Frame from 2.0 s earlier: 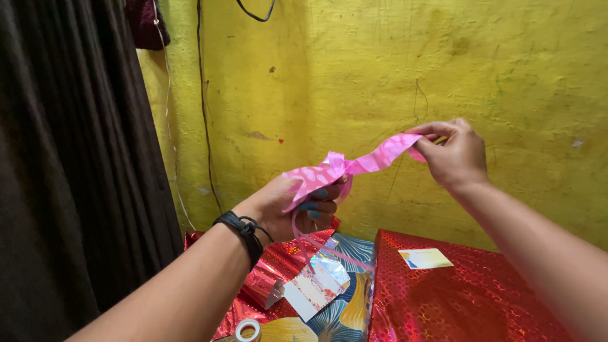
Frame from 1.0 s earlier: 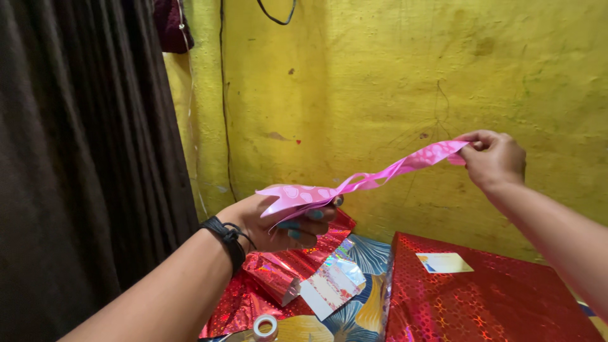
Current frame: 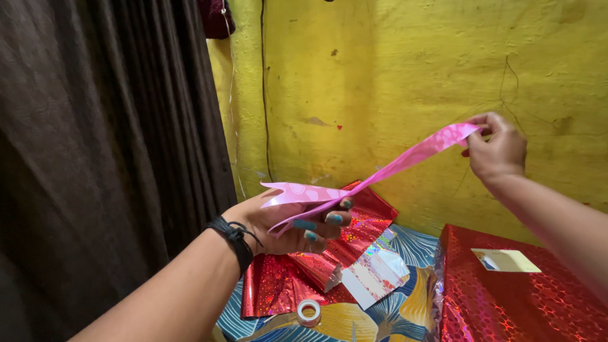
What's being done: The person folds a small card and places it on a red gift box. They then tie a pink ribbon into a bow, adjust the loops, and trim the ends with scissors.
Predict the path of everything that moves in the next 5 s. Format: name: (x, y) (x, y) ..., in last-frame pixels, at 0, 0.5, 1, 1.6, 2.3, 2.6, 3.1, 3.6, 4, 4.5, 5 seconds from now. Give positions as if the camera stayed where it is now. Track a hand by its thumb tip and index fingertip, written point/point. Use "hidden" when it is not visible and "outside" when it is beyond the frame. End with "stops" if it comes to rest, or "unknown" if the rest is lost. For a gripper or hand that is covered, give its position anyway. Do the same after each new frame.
pink pull-bow ribbon: (376, 177) (344, 242) (359, 258) (373, 247) (386, 255) (385, 252) (380, 247) (371, 249) (376, 234) (378, 239) (381, 238)
left hand: (340, 193)/(345, 207) (341, 227)/(349, 230) (350, 249)/(352, 250) (362, 246)/(366, 249) (380, 265)/(369, 281) (386, 265)/(383, 272) (375, 254)/(380, 254) (372, 256)/(374, 259) (364, 241)/(378, 240) (365, 244)/(375, 250) (365, 242)/(370, 255)
right hand: (467, 129)/(467, 125) (385, 233)/(382, 236) (372, 244)/(371, 255) (374, 263)/(407, 233) (394, 262)/(427, 231) (395, 260)/(418, 245) (387, 264)/(404, 246) (388, 270)/(383, 263) (381, 258)/(380, 266) (393, 256)/(390, 259) (399, 250)/(399, 251)

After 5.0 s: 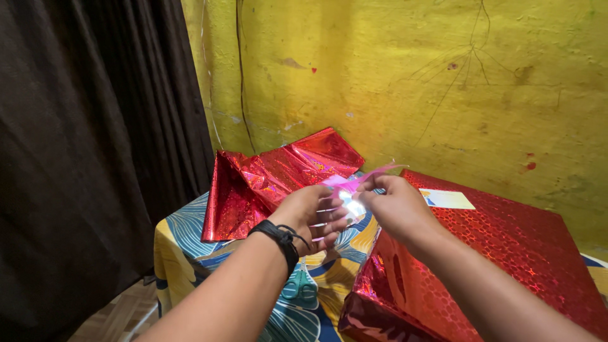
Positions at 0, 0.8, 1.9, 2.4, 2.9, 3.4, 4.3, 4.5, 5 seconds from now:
pink pull-bow ribbon: (346, 184) (338, 186) (334, 186) (339, 186) (336, 178) (333, 179) (333, 186) (334, 184) (352, 169)
left hand: (330, 188)/(334, 200) (338, 193)/(358, 206) (331, 193)/(326, 205) (334, 190)/(329, 200) (326, 180)/(330, 184) (321, 176)/(320, 183) (314, 182)/(315, 188) (309, 181)/(315, 186) (325, 166)/(332, 167)
right hand: (361, 195)/(362, 197) (359, 195)/(354, 198) (346, 211)/(345, 211) (344, 212)/(344, 210) (343, 207)/(343, 208) (348, 202)/(351, 201) (370, 198)/(364, 203) (369, 203)/(361, 206) (371, 172)/(375, 144)

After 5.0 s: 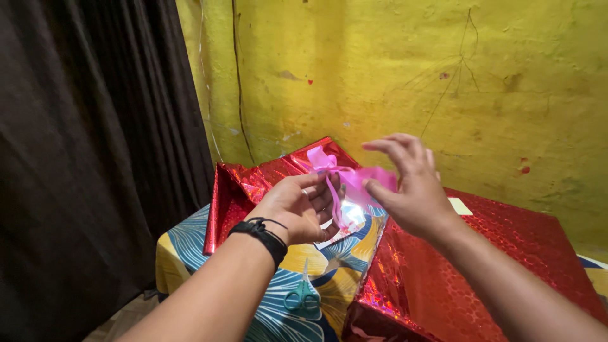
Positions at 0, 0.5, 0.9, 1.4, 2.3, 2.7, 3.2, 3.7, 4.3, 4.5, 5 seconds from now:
pink pull-bow ribbon: (348, 177) (351, 169) (354, 171) (357, 180) (386, 167) (364, 161) (362, 155) (372, 159) (384, 175) (385, 174) (388, 171)
left hand: (322, 175)/(329, 176) (312, 169)/(311, 175) (315, 167)/(314, 173) (327, 158)/(330, 162) (309, 152)/(312, 156) (327, 164)/(330, 181) (331, 149)/(326, 164) (323, 145)/(305, 155) (299, 136)/(287, 145) (294, 135)/(283, 141) (284, 131)/(272, 141)
right hand: (367, 180)/(369, 152) (387, 165)/(385, 162) (395, 166)/(389, 157) (340, 167)/(330, 150) (377, 171)/(373, 167) (355, 167)/(351, 162) (353, 159)/(348, 154) (365, 162)/(358, 158) (381, 172)/(375, 169) (382, 175)/(377, 172) (384, 170)/(380, 167)

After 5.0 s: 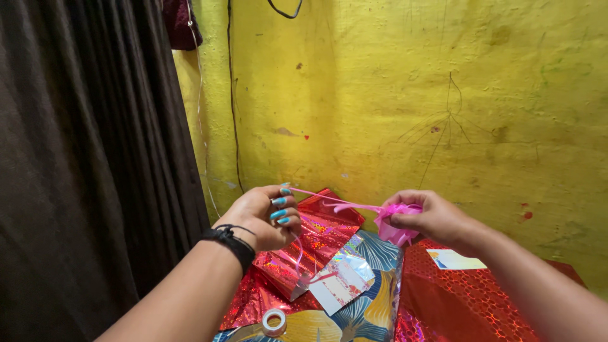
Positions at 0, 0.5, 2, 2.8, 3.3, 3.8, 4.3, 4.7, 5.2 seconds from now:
pink pull-bow ribbon: (393, 221) (370, 197) (365, 177) (370, 191) (373, 177) (378, 176) (386, 190) (383, 178) (388, 200)
left hand: (289, 185)/(277, 197) (341, 192)/(355, 207) (347, 182)/(358, 189) (354, 176)/(354, 182) (343, 176)/(350, 178) (349, 178)/(356, 181) (353, 182)/(362, 194) (355, 181)/(367, 191) (374, 184)/(377, 192)
right hand: (389, 219)/(384, 216) (364, 210)/(353, 177) (392, 188)/(384, 196) (395, 183)/(396, 185) (407, 180)/(404, 179) (391, 177)/(391, 179) (404, 177)/(404, 171) (389, 197)/(389, 189) (402, 155)/(397, 135)

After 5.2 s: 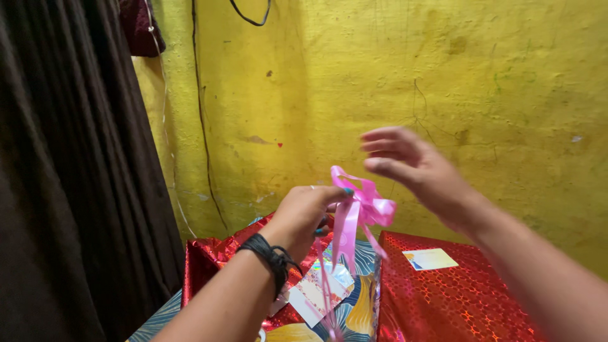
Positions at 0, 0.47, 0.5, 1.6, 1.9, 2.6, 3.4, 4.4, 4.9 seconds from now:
pink pull-bow ribbon: (361, 205) (352, 219) (349, 219) (334, 231) (331, 229) (346, 216) (332, 161) (337, 157) (344, 169)
left hand: (348, 191)/(350, 198) (333, 176)/(335, 180) (331, 175)/(332, 180) (339, 185)/(318, 200) (343, 168)/(325, 186) (331, 158)/(316, 176) (315, 189)/(315, 201) (325, 162)/(323, 173) (327, 166)/(329, 171)
right hand: (372, 162)/(367, 142) (355, 180)/(339, 174) (355, 183)/(340, 175) (332, 199)/(322, 205) (333, 200)/(324, 205) (334, 190)/(328, 203) (358, 172)/(354, 163) (337, 199)/(340, 183) (373, 148)/(368, 142)

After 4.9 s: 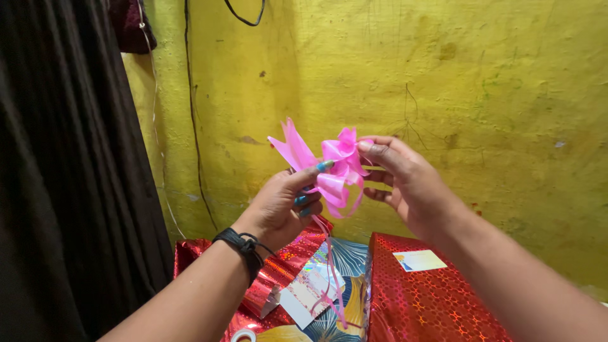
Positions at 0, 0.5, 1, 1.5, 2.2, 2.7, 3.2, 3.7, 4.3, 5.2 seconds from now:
pink pull-bow ribbon: (337, 169) (339, 174) (356, 165) (366, 161) (349, 152) (354, 151) (371, 151) (376, 144) (372, 142) (326, 254)
left hand: (321, 166)/(322, 171) (321, 174)/(329, 181) (317, 179)/(322, 189) (327, 185)/(323, 193) (323, 175)/(322, 183) (330, 184)/(333, 189) (339, 191)/(342, 196) (342, 196)/(348, 200) (351, 199)/(354, 203) (329, 190)/(342, 212)
right hand: (366, 148)/(362, 143) (356, 168)/(354, 144) (372, 155)/(364, 144) (389, 143)/(383, 139) (373, 161)/(349, 166) (347, 186)/(346, 183) (360, 172)/(364, 177) (369, 159)/(377, 162) (364, 158)/(374, 156) (356, 201)/(354, 219)

